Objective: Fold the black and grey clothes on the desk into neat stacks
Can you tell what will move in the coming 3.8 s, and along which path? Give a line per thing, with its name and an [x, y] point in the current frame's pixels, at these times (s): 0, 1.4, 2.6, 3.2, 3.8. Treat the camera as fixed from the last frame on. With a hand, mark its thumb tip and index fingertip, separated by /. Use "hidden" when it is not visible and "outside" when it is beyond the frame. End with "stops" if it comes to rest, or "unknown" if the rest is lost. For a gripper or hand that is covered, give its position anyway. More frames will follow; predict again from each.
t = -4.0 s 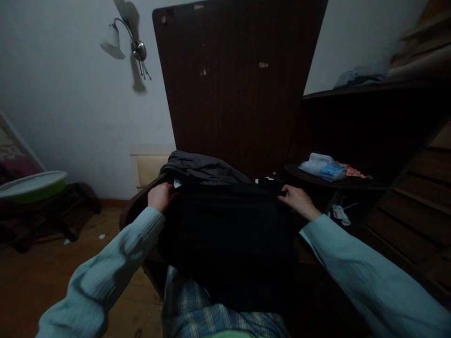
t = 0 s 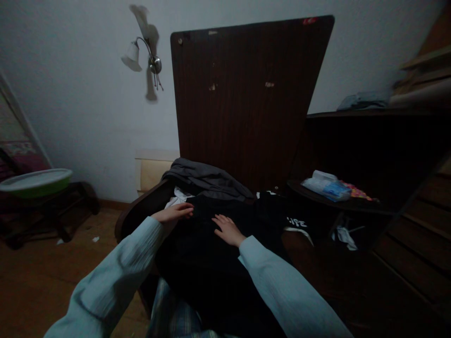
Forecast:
black T-shirt with Nike logo: [222, 261] [219, 263] [223, 263] [223, 261] [232, 264]
left hand: [193, 211]/[195, 210] [188, 224]/[189, 216] [194, 217]/[191, 210] [202, 219]/[195, 208] [201, 220]/[195, 210]
right hand: [215, 231]/[211, 220] [214, 232]/[208, 231] [214, 231]/[209, 224] [214, 231]/[209, 223] [269, 214]/[274, 213]

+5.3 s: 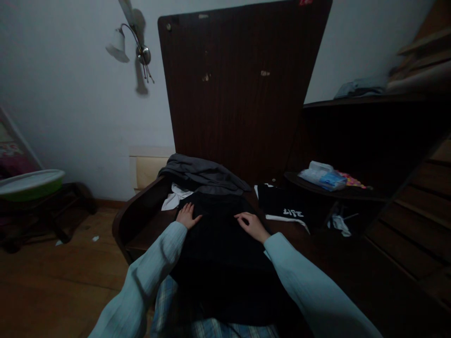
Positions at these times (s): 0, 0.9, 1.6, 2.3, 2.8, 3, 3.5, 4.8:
black T-shirt with Nike logo: [225, 255] [226, 258] [225, 258] [217, 258] [214, 257] [214, 261] [216, 258] [217, 262]
left hand: [200, 215]/[193, 205] [199, 215]/[193, 205] [183, 210]/[179, 203] [182, 212]/[180, 211] [179, 212]/[178, 208] [195, 210]/[195, 205] [193, 237]/[191, 233] [209, 307]/[206, 310]
right hand: [239, 219]/[236, 222] [240, 210]/[240, 209] [237, 211]/[239, 204] [206, 215]/[205, 217] [200, 218]/[198, 220] [202, 209]/[200, 219] [204, 209]/[204, 216] [207, 208]/[206, 211]

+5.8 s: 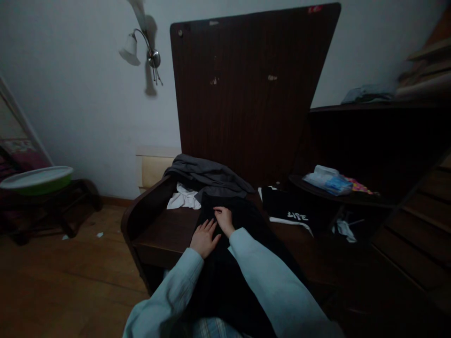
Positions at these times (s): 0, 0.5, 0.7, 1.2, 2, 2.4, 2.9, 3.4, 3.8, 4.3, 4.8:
black T-shirt with Nike logo: [224, 261] [240, 261] [239, 260] [236, 257] [237, 261] [239, 265] [236, 268] [236, 262] [237, 256] [236, 258] [235, 261]
left hand: [220, 235]/[217, 224] [225, 218]/[219, 218] [227, 223]/[227, 219] [235, 229]/[238, 223] [227, 226]/[234, 219] [234, 221]/[233, 217] [230, 208]/[235, 202] [250, 201]/[243, 190] [239, 208]/[235, 200] [234, 210]/[232, 197] [232, 206]/[232, 198]
right hand: [216, 212]/[211, 210] [259, 217]/[257, 210] [257, 218]/[256, 211] [248, 212]/[248, 209] [245, 221]/[249, 223] [293, 274]/[300, 280] [278, 278]/[277, 268] [275, 298]/[262, 284] [255, 295]/[244, 285] [230, 313]/[223, 297] [252, 271]/[246, 255]

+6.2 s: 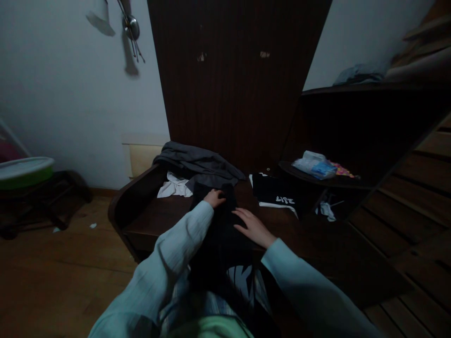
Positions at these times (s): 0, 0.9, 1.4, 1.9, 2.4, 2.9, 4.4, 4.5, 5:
black T-shirt with Nike logo: [223, 248] [217, 245] [224, 219] [224, 231] [230, 236] [232, 237] [234, 239] stops
left hand: [222, 201]/[223, 196] [204, 210]/[206, 204] [213, 169]/[219, 161] [223, 205]/[217, 204] [228, 218]/[226, 222] [233, 215]/[231, 221] [229, 218]/[228, 224] stops
right hand: [236, 225]/[232, 214] [232, 206]/[237, 206] [240, 168]/[240, 169] [227, 199]/[227, 197] [231, 213]/[233, 218] [234, 211]/[236, 217] [261, 245]/[263, 245] [261, 243]/[264, 246] [267, 251]/[267, 253]

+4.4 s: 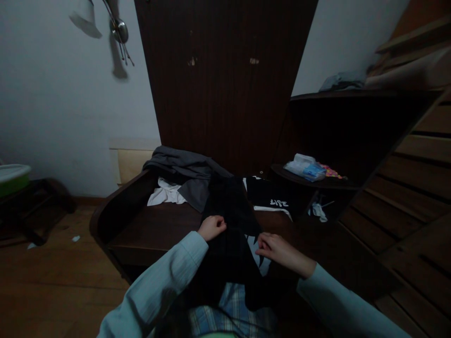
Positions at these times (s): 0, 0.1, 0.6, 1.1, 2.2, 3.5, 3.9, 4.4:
left hand: [224, 225]/[223, 230] [224, 225]/[223, 230] [224, 224]/[222, 230] [224, 224]/[223, 230] [224, 225]/[223, 230] [227, 229]/[226, 217] [225, 227]/[222, 215] [227, 225]/[221, 215]
right hand: [257, 251]/[260, 252] [258, 250]/[260, 253] [263, 257]/[264, 260] [277, 251]/[279, 257] [248, 227]/[248, 228] [230, 208]/[232, 209] [227, 196]/[224, 196] [228, 195]/[226, 191]

